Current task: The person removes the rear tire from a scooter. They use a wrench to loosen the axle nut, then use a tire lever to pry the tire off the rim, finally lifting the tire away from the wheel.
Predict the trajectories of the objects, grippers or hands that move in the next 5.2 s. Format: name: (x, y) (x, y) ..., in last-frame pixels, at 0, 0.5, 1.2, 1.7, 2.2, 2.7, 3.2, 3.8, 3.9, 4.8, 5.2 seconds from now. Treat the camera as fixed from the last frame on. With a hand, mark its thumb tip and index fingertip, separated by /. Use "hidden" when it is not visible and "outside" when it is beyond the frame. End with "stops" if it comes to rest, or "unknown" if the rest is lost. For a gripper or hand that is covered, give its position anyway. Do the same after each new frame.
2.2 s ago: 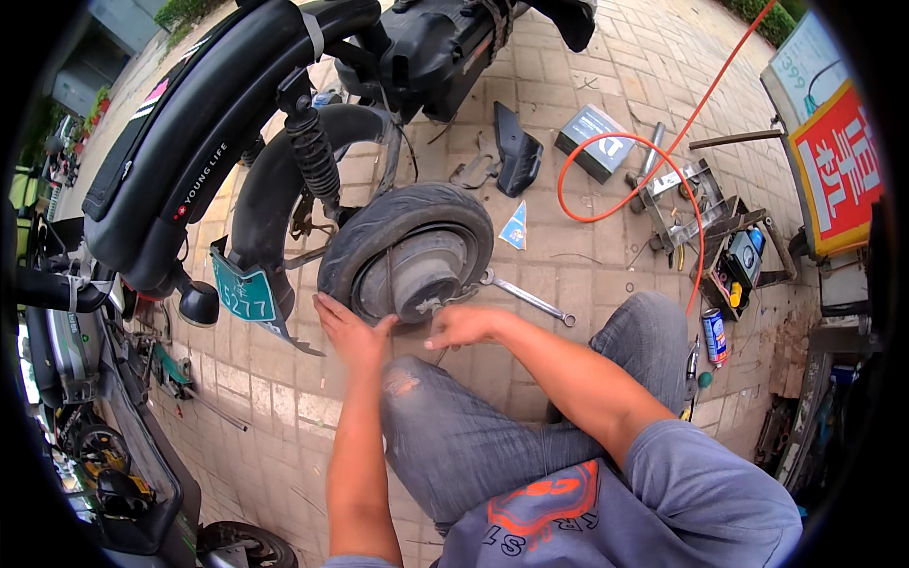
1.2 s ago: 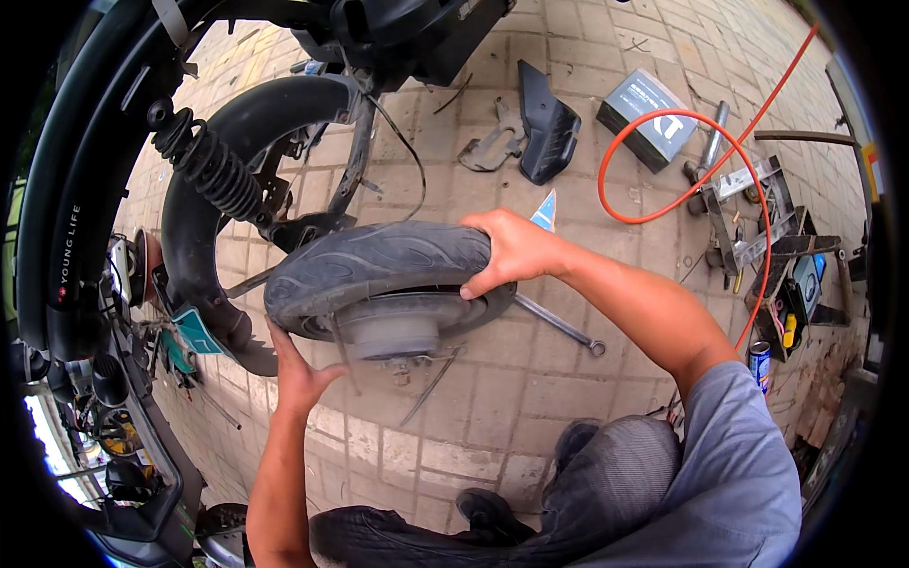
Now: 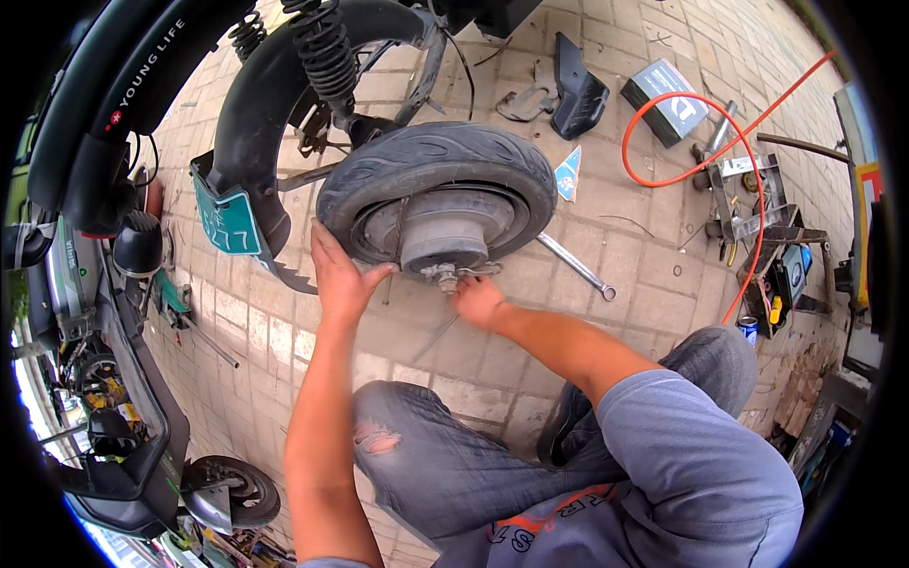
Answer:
scooter rear wheel with black tire: (436, 202) (433, 205) (449, 213) (453, 210) (461, 210) (462, 209) (456, 207) (458, 208) (453, 210) (459, 206) (460, 203)
thin silver tire lever: (435, 338) (525, 375) (616, 253) (636, 240) (624, 195) (609, 247) (589, 240) (608, 242) (600, 235) (577, 240) (581, 240)
left hand: (391, 268)/(315, 221) (397, 268)/(319, 220) (404, 218)/(356, 172) (472, 185)/(452, 130) (484, 185)/(461, 137) (480, 180)/(453, 140) (465, 172)/(439, 134) (467, 173)/(438, 133) (461, 175)/(433, 137) (463, 176)/(437, 137) (468, 163)/(441, 122)
right hand: (462, 305)/(460, 301) (520, 352)/(513, 355) (585, 279)/(568, 262) (625, 253)/(617, 245) (623, 202)/(607, 183) (586, 267)/(581, 264) (572, 255)/(571, 253) (593, 262)/(587, 250) (587, 254)/(582, 241) (570, 263)/(568, 259) (568, 248)/(570, 246)

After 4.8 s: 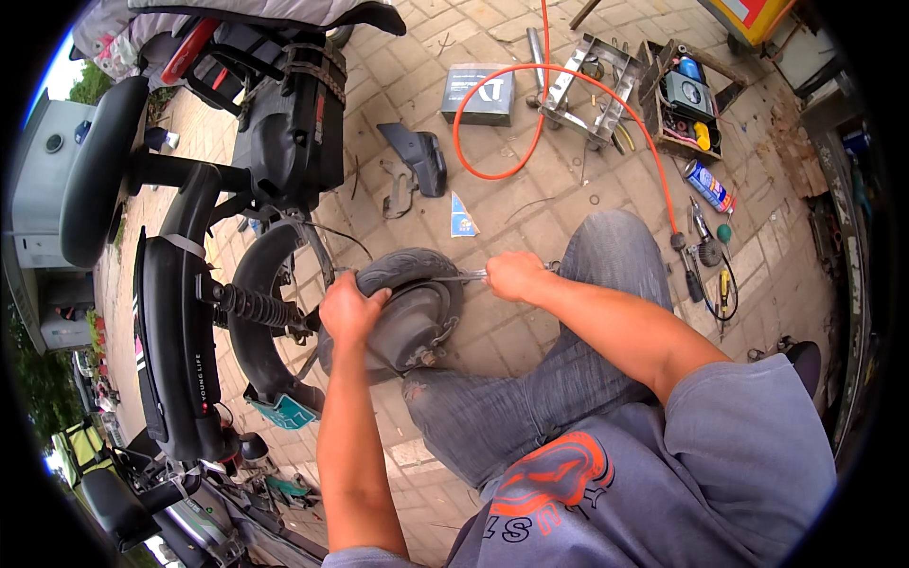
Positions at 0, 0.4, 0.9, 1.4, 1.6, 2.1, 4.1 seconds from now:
thin silver tire lever: (472, 277) (479, 269) (471, 239) (433, 207) (461, 229) (494, 236) (414, 309)
left hand: (385, 295)/(355, 286) (382, 285)/(351, 274) (369, 343)/(316, 317) (373, 344)/(315, 324) (373, 345)/(315, 326) (375, 335)/(317, 320) (378, 326)/(322, 316)
right hand: (495, 283)/(496, 279) (490, 272)/(495, 267) (480, 239)/(478, 239) (444, 209)/(447, 202) (473, 226)/(478, 219) (501, 240)/(516, 238) (432, 347)/(437, 352)

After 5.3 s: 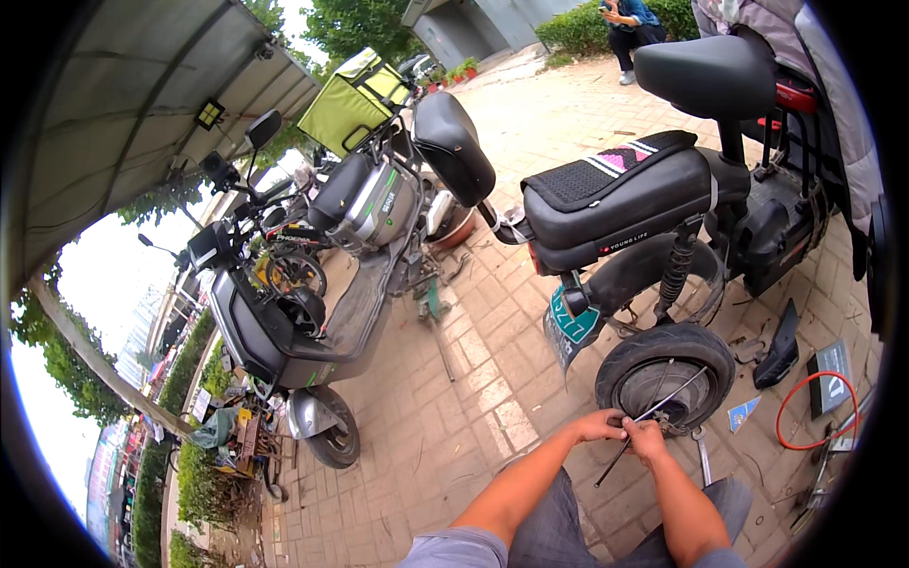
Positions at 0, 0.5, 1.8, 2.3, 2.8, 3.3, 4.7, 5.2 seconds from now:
scooter rear wheel with black tire: (665, 379) (665, 379) (658, 378) (666, 377) (666, 387) (682, 386) (679, 386) (690, 383)
long twisted steel pry bar: (628, 440) (626, 412) (634, 430) (675, 427) (702, 450) (746, 420) (782, 332) (774, 404)
thin silver tire lever: (670, 395) (676, 396) (652, 389) (668, 391) (668, 399) (689, 389) (690, 390) (699, 390)
left hand: (625, 434)/(629, 424) (629, 435)/(620, 436) (601, 408)/(596, 357) (621, 422)/(618, 368) (632, 422)/(633, 368) (658, 403)/(659, 340) (664, 406)/(667, 344) (679, 407)/(683, 346)
right hand: (625, 420)/(622, 435) (633, 415)/(631, 429) (626, 428)/(624, 441) (690, 359)/(682, 375) (701, 364)/(697, 384) (732, 417)/(747, 433) (731, 359)/(743, 355) (739, 394)/(742, 396)

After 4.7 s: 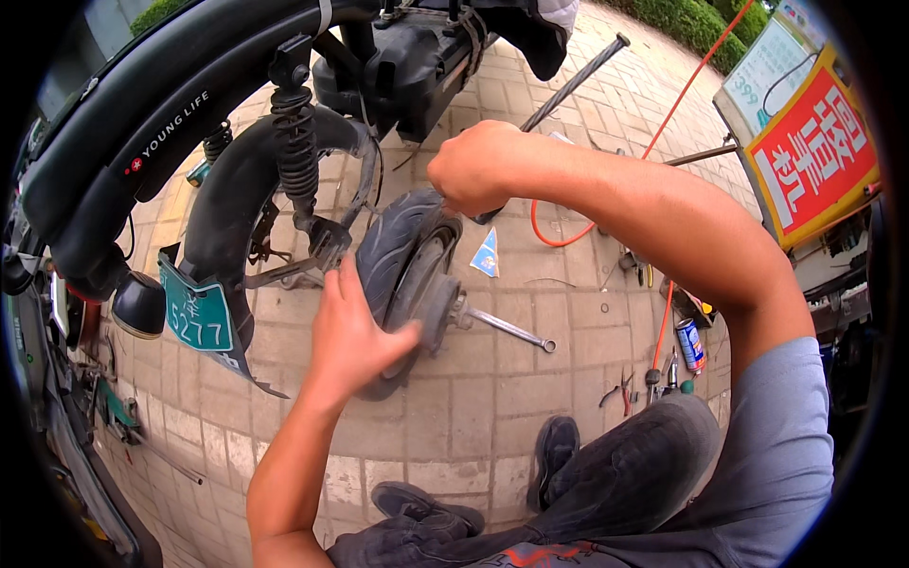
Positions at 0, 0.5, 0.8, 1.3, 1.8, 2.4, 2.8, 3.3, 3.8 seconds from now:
scooter rear wheel with black tire: (406, 288) (418, 274) (413, 277) (412, 279) (412, 282) (398, 278) (399, 278) (403, 274) (411, 278)
long twisted steel pry bar: (533, 121) (577, 216) (566, 194) (552, 226) (547, 174) (542, 202) (483, 292) (419, 318) (515, 287)
thin silver tire lever: (426, 281) (438, 276) (431, 277) (432, 277) (433, 283) (419, 275) (422, 271) (416, 260) (418, 274)
left hand: (410, 325)/(347, 255) (431, 310)/(371, 241) (424, 309)/(364, 241) (416, 315)/(357, 248) (419, 316)/(359, 248) (403, 300)/(344, 237) (396, 296)/(347, 226) (381, 286)/(343, 218) (379, 303)/(352, 227)
right hand: (455, 209)/(466, 195) (498, 238)/(503, 238) (486, 227)/(490, 228) (486, 239)/(507, 235) (475, 228)/(481, 228) (514, 228)/(522, 218) (545, 333)/(559, 348) (435, 377)/(440, 389) (516, 303)/(527, 299)

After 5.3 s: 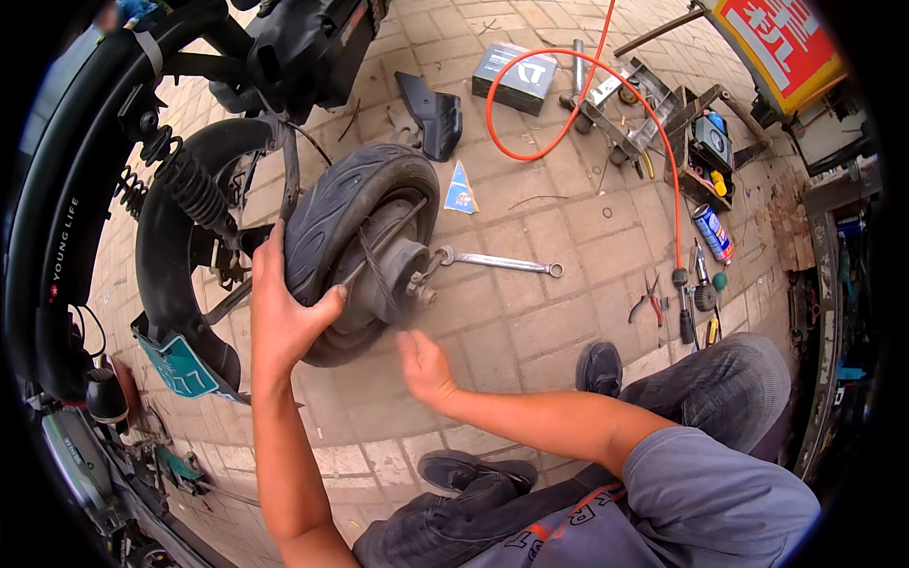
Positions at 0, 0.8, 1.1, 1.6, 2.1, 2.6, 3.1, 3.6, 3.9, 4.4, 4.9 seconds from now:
scooter rear wheel with black tire: (361, 253) (369, 250) (358, 260) (364, 254) (365, 252) (352, 255) (349, 259) (347, 262) (346, 265) (358, 264) (359, 258)
long twisted steel pry bar: (385, 288) (348, 330) (335, 332) (335, 345) (328, 348) (321, 357) (328, 353) (332, 337) (332, 337) (332, 337) hidden
left hand: (337, 294)/(283, 225) (334, 266)/(298, 196) (338, 239)/(323, 174) (337, 243)/(332, 176) (330, 238)/(333, 169) (338, 246)/(342, 176) (341, 246)/(342, 177) (335, 244)/(325, 181) (329, 243)/(328, 190) (331, 246)/(331, 192) (334, 238)/(335, 186)
right hand: (401, 336)/(412, 351) (367, 355)/(376, 354) (360, 362)/(372, 362) (353, 370)/(367, 370) (345, 378)/(357, 379) (329, 408)/(355, 402) (329, 385)/(360, 380) (373, 238)/(341, 178) (371, 242)/(340, 189) (371, 247)/(344, 192) (367, 247)/(349, 186)

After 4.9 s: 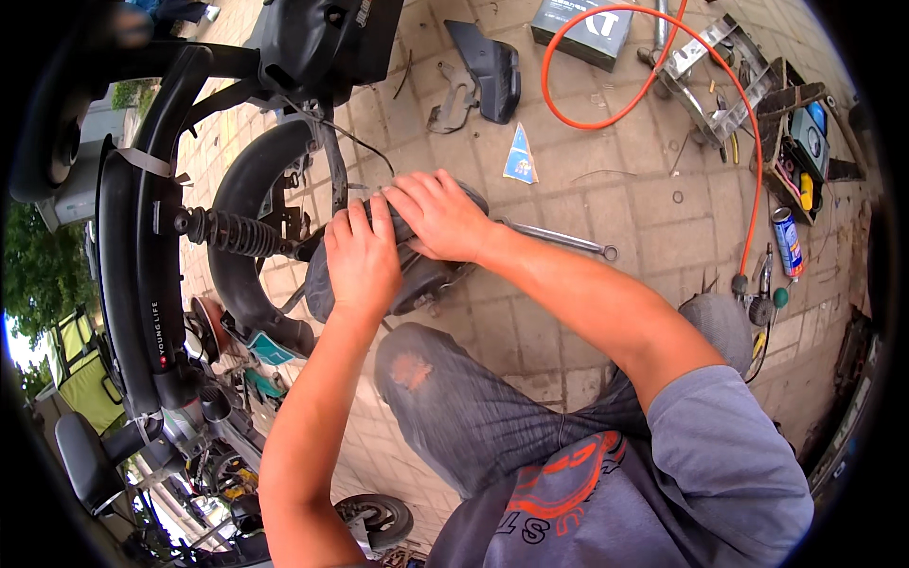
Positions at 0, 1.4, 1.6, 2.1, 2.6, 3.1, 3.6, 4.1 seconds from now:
scooter rear wheel with black tire: (402, 258) (411, 240) (410, 245) (404, 265) (387, 262) stops
long twisted steel pry bar: hidden (425, 306) (440, 327) (470, 317) (395, 369) (460, 321) (273, 224) (364, 336)
left hand: (379, 240)/(373, 196) (363, 277)/(323, 263) (380, 271)/(334, 244) (395, 286)/(351, 270) (379, 251)/(338, 251) (366, 267)/(338, 246) (364, 268)/(335, 239) (365, 266)/(336, 239)
right hand: (413, 238)/(388, 190) (430, 296)/(436, 309) (444, 280)/(434, 309) (459, 255)/(454, 272) (421, 300)/(406, 325) (470, 254)/(488, 244) (337, 246)/(342, 222) (406, 284)/(416, 266)

